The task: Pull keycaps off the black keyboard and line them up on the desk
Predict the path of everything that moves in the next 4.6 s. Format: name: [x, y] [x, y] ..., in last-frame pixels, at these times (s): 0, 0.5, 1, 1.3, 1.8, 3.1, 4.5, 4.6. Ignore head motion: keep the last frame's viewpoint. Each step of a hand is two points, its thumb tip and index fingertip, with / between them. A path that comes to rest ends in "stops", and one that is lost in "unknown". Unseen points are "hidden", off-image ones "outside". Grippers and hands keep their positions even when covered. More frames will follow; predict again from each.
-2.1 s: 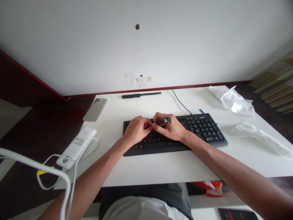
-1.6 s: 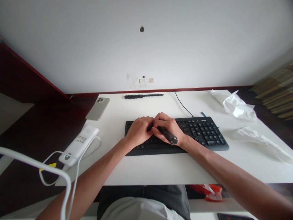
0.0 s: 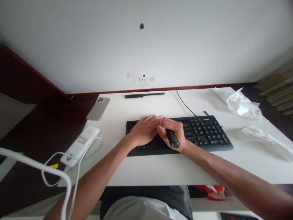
black keycap puller tool: [172, 139] [181, 124] [166, 116] [132, 94] [128, 94] hidden [129, 95] [130, 95]
black keycap: hidden hidden hidden [157, 127] [166, 114] [145, 99] [145, 96] [145, 96]
left hand: [159, 128]/[166, 121] [160, 124]/[157, 108] [155, 119]/[157, 117] [134, 102]/[134, 107] [131, 100]/[132, 106] unknown
right hand: [158, 128]/[164, 136] [172, 118]/[159, 114] [155, 125]/[153, 111] [157, 128]/[157, 127] [166, 112]/[166, 114] [147, 100]/[145, 100] [148, 96]/[145, 94] [150, 94]/[146, 93]

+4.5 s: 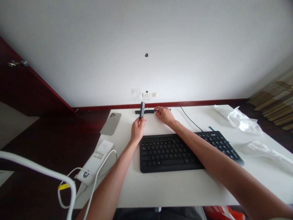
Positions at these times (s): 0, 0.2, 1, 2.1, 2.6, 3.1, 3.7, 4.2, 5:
black keycap puller tool: [142, 111] [143, 111] [184, 127] [187, 124] [186, 123] [186, 123] [185, 124] [185, 124] [184, 143]
left hand: [144, 117]/[145, 122] [145, 117]/[145, 122] [176, 134]/[172, 133] [180, 148]/[175, 141] [175, 144]/[175, 140] [186, 162]/[175, 142] [185, 165]/[176, 144] [173, 145]/[172, 140] [171, 141]/[170, 144]
right hand: [157, 112]/[154, 110] [160, 111]/[156, 109] [180, 131]/[174, 129] [182, 128]/[180, 130] [182, 129]/[177, 131] [182, 127]/[177, 130] [182, 129]/[176, 133] [183, 132]/[177, 136] [172, 140]/[176, 146]

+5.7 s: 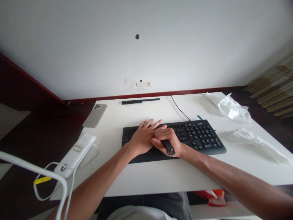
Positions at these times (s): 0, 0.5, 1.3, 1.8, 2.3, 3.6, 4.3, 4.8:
black keycap puller tool: [168, 147] [169, 148] [171, 160] [182, 124] [200, 99] [192, 105] [189, 106] [151, 114]
left hand: [159, 136]/[166, 127] [158, 135]/[166, 128] [160, 137]/[166, 128] [162, 135]/[163, 120] [163, 135]/[165, 121] [188, 147]/[183, 131] [156, 121]/[158, 114] [150, 121]/[150, 107]
right hand: [153, 139]/[164, 148] [154, 138]/[163, 148] [154, 148]/[164, 155] [169, 119]/[167, 123] [187, 97]/[186, 102] [183, 102]/[193, 111] [180, 105]/[183, 113] [143, 113]/[146, 113]

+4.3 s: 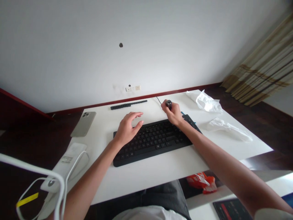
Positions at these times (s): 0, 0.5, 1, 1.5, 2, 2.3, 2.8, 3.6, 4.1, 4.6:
black keycap puller tool: [168, 105] [137, 115] [107, 110] [108, 109] stops
black keycap: hidden hidden [144, 129] [141, 117] [140, 117] [135, 110] [133, 107] stops
left hand: [142, 122]/[143, 115] [137, 122]/[136, 110] [109, 110]/[113, 114] [110, 110]/[113, 113] [111, 110]/[115, 113] stops
right hand: [161, 105]/[165, 112] [128, 115]/[132, 116] [143, 129]/[144, 130] [140, 115]/[140, 117] [141, 118]/[139, 118] [136, 110]/[134, 111] [135, 109]/[132, 108] [136, 110]/[133, 109] [135, 109]/[132, 108] [157, 162]/[133, 134]

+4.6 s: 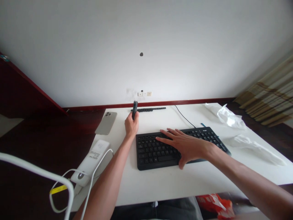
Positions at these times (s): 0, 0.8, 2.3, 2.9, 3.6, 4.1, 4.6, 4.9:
black keycap puller tool: [135, 111] [153, 115] [181, 117] [181, 117] [179, 118] [179, 118] stops
left hand: [137, 112]/[138, 116] [155, 119]/[152, 120] [185, 162]/[176, 137] [185, 162]/[176, 137] [185, 162]/[175, 137] [184, 162]/[176, 138] [185, 162]/[176, 138] [183, 153]/[173, 136]
right hand: [182, 171]/[157, 138] [172, 153]/[160, 125] [181, 114]/[177, 115] [181, 114]/[176, 116] [178, 118]/[174, 121] [179, 118]/[175, 121] [180, 119]/[175, 122] [178, 127]/[174, 128]

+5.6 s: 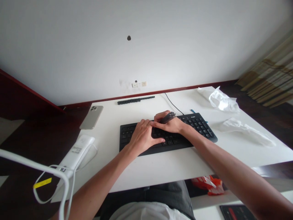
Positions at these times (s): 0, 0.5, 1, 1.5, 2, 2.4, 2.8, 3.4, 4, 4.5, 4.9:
black keycap puller tool: [167, 118] [166, 122] [166, 127] [167, 128] [167, 128] [167, 128] [169, 129] [173, 123] [162, 114] [122, 99] [122, 101]
black keycap: hidden hidden hidden hidden hidden hidden hidden hidden hidden [158, 123] [159, 115]
left hand: [164, 140]/[156, 128] [156, 128]/[155, 129] [156, 128]/[162, 123] [157, 127]/[162, 122] [157, 127]/[161, 122] [157, 127]/[161, 123] [157, 127]/[161, 124] [160, 128]/[160, 120] [153, 120]/[155, 117] [121, 108]/[122, 110] [121, 108]/[123, 111]
right hand: [150, 124]/[159, 127] [150, 121]/[159, 130] [151, 125]/[159, 132] [152, 124]/[160, 132] [152, 124]/[160, 133] [151, 125]/[160, 132] [153, 123]/[161, 132] [159, 116]/[164, 123] [156, 113]/[152, 114] [157, 123]/[160, 123] [157, 113]/[159, 115]

